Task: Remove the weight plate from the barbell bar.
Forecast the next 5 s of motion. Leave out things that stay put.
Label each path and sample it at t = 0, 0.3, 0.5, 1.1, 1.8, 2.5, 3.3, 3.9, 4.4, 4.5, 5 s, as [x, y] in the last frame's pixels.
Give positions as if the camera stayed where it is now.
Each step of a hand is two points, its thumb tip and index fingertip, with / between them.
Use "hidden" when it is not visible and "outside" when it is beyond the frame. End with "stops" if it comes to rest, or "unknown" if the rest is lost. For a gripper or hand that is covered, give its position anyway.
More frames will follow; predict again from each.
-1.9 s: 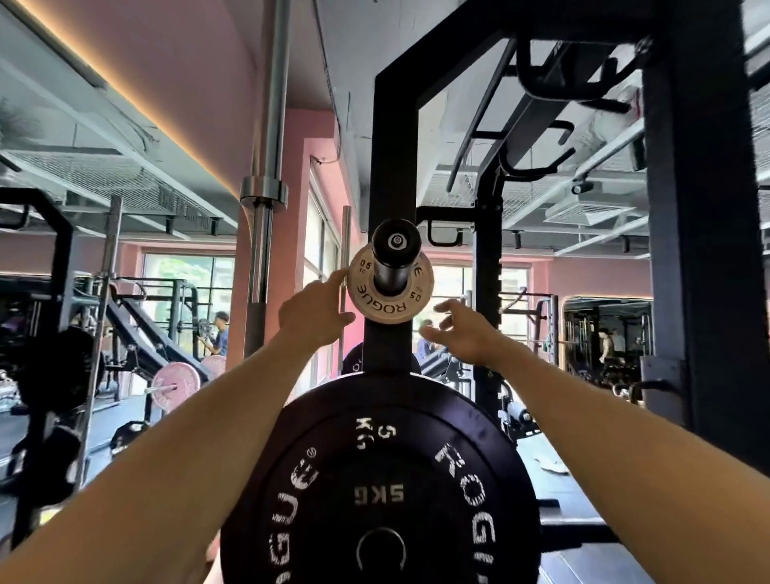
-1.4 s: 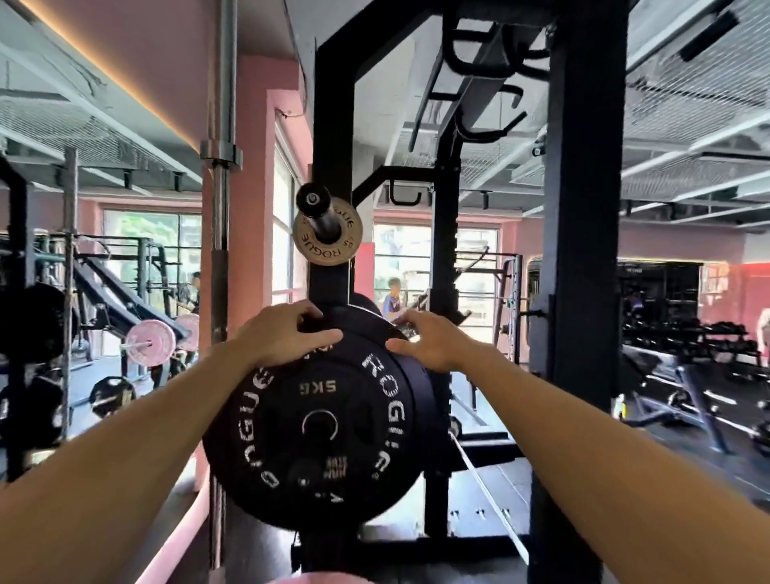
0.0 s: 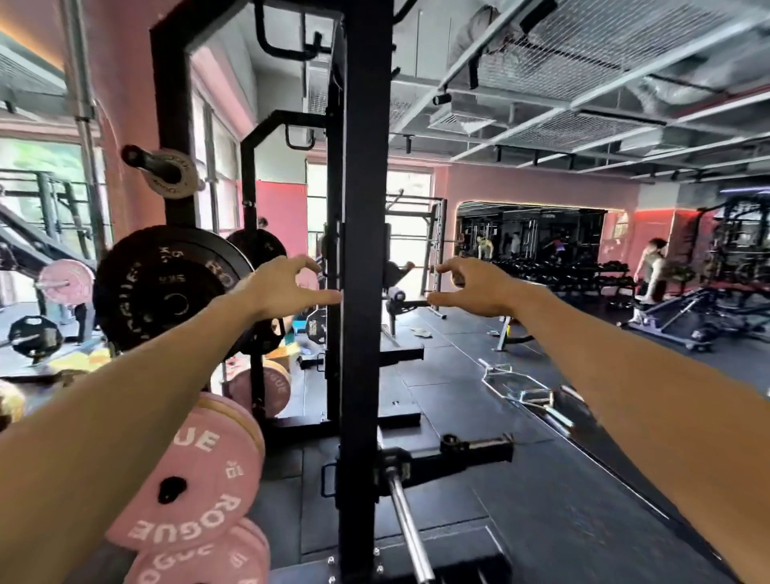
black 2.5 kg Hammer Strength plate: [392, 470] [392, 470] [392, 470] [392, 470] [392, 470] [393, 468] [390, 470] [393, 482] [406, 516] [411, 529] [428, 582]
left hand: [351, 296]/[328, 272] [432, 298]/[399, 274] [437, 302]/[403, 280] [409, 312]/[386, 297] [398, 360]/[380, 351] [381, 469]/[369, 452] [378, 475]/[372, 455] [374, 488]/[371, 472] [383, 527]/[383, 513] [386, 538]/[386, 524] outside/[401, 571]
right hand: [432, 300]/[442, 272] [513, 314]/[512, 286] [509, 313]/[507, 288] [461, 318]/[463, 300] [426, 360]/[425, 349] [414, 458]/[413, 443] [409, 469]/[409, 454] [414, 475]/[412, 467] [433, 513]/[428, 505] [437, 523]/[433, 518] [461, 575]/[456, 572]

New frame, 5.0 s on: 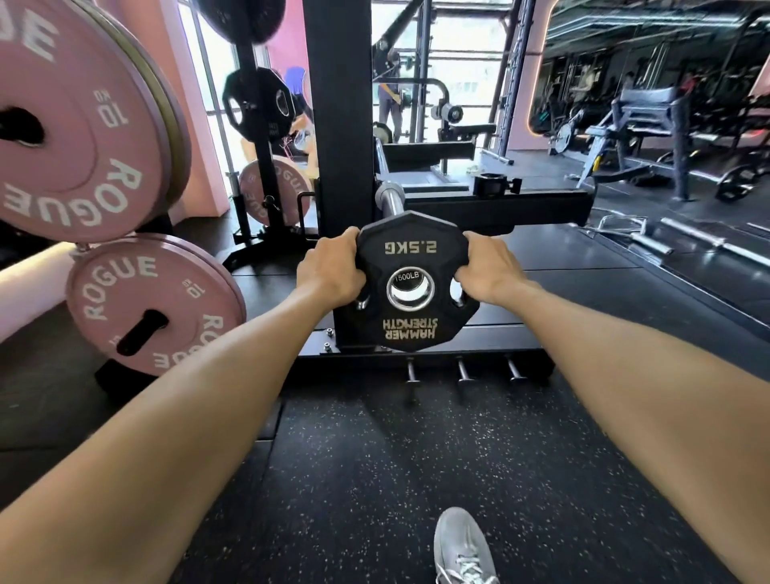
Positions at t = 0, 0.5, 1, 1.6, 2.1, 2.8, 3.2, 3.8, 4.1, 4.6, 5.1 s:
black 2.5 kg Hammer Strength plate: [410, 283] [427, 120] outside hidden hidden hidden outside outside outside outside outside
left hand: [348, 268]/[356, 244] [348, 101]/[354, 74] outside unknown
right hand: [468, 266]/[459, 259] [497, 96]/[486, 89] outside unknown

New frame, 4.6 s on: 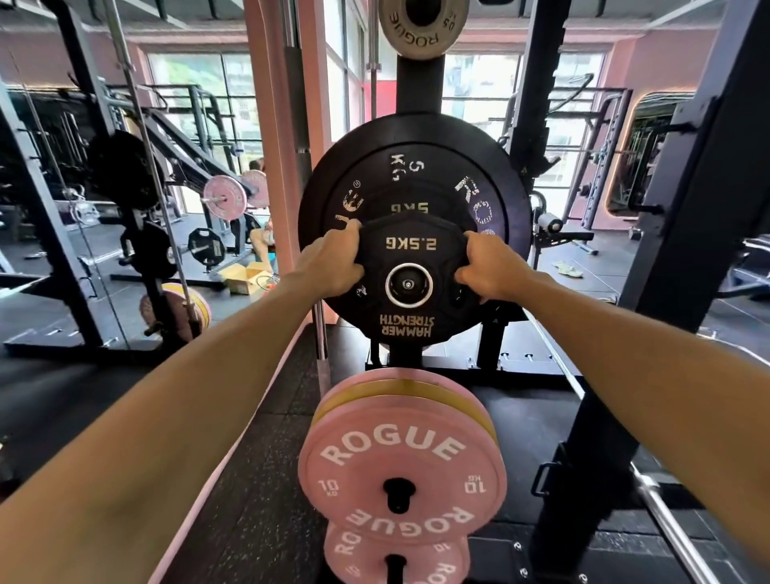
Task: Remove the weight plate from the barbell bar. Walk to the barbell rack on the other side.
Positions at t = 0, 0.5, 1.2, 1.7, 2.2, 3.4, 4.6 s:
black 2.5 kg Hammer Strength plate: [409, 281] [410, 270] [411, 252] [411, 253] [411, 253] hidden hidden
left hand: [355, 267]/[355, 235] [368, 274]/[360, 230] [382, 249]/[353, 215] [387, 291]/[364, 289] [504, 496]/[482, 471] outside outside
right hand: [463, 273]/[467, 260] [451, 267]/[463, 242] [435, 240]/[473, 230] [452, 265]/[481, 259] [549, 497]/[573, 503] outside outside

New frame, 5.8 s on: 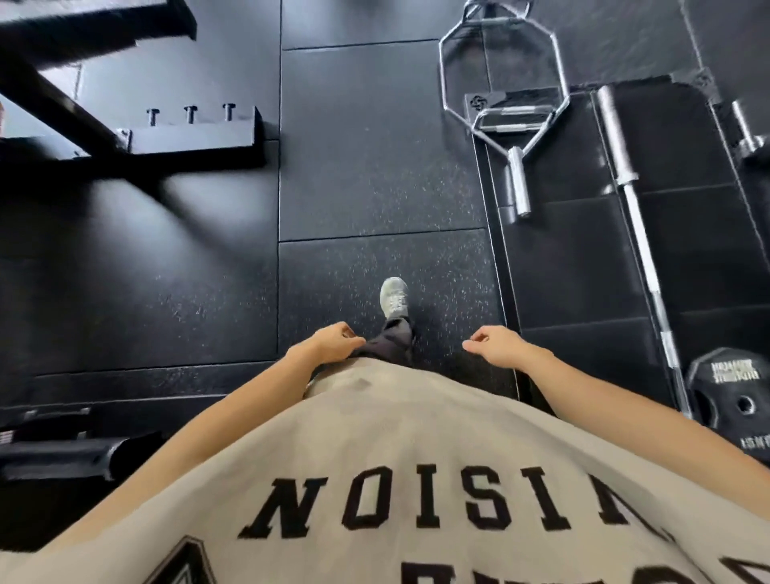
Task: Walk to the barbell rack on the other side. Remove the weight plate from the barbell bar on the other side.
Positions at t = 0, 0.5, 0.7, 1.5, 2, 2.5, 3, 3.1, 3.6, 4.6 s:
left hand: [364, 333]/[353, 335] [373, 128]/[360, 140] [386, 85]/[374, 100] outside outside outside outside outside outside outside
right hand: [461, 337]/[470, 339] [461, 127]/[465, 136] [464, 73]/[468, 84] outside outside outside outside outside outside outside

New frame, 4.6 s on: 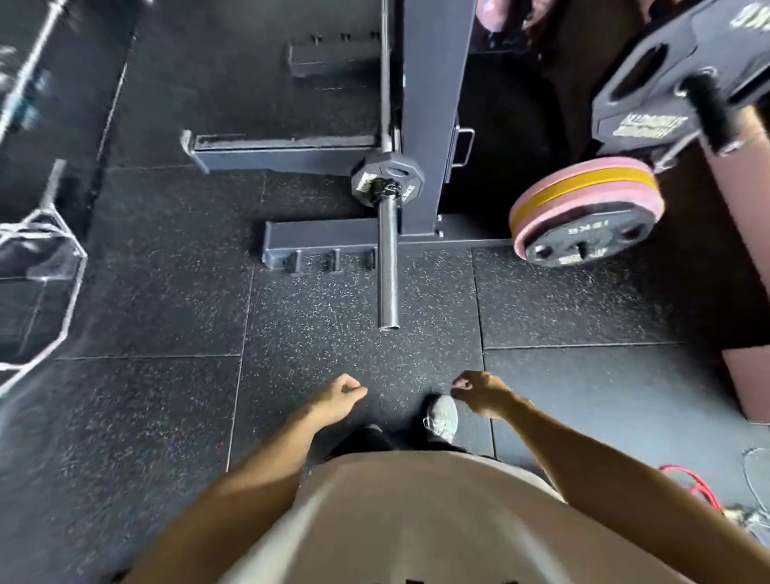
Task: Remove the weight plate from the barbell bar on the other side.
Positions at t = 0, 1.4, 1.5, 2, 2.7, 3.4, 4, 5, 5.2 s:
black barbell collar clamp: [386, 191] [386, 192] [385, 194] [388, 196] [387, 194] [387, 198] [388, 215] [390, 332] [389, 345]
left hand: [364, 385]/[358, 388] [350, 181]/[356, 191] [355, 186]/[360, 194] [371, 189]/[371, 191] [377, 180]/[374, 189] [384, 181]/[371, 192] [379, 200]/[370, 213] [383, 313]/[388, 305] [385, 324]/[381, 319]
right hand: [453, 387]/[456, 385] [396, 178]/[401, 192] [397, 179]/[402, 194] [409, 195]/[405, 205] [388, 180]/[400, 202] [401, 178]/[398, 197] [407, 194]/[403, 226] [413, 310]/[408, 338] [414, 325]/[408, 349]

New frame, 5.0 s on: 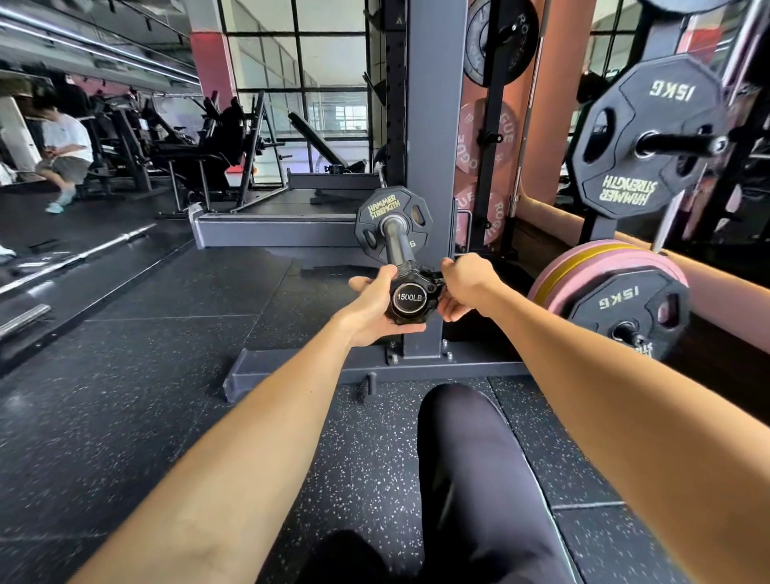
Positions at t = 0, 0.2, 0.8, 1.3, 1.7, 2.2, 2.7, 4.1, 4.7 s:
black barbell collar clamp: [413, 296] [414, 306] [335, 220] [314, 160] [291, 168] [278, 192] [281, 207] [287, 202] [287, 202]
left hand: [399, 268]/[404, 285] [404, 278]/[396, 292] [328, 177]/[301, 198] [322, 145]/[281, 136] [292, 170]/[276, 154] [279, 192]/[267, 179] [282, 210]/[268, 196] [367, 220]/[344, 199] [363, 233]/[352, 224]
right hand: [445, 260]/[441, 309] [450, 266]/[446, 315] [376, 189]/[370, 225] [340, 149]/[342, 167] [313, 160]/[316, 167] [296, 183]/[301, 189] [299, 201]/[304, 210] [405, 212]/[414, 200] [416, 211]/[426, 209]

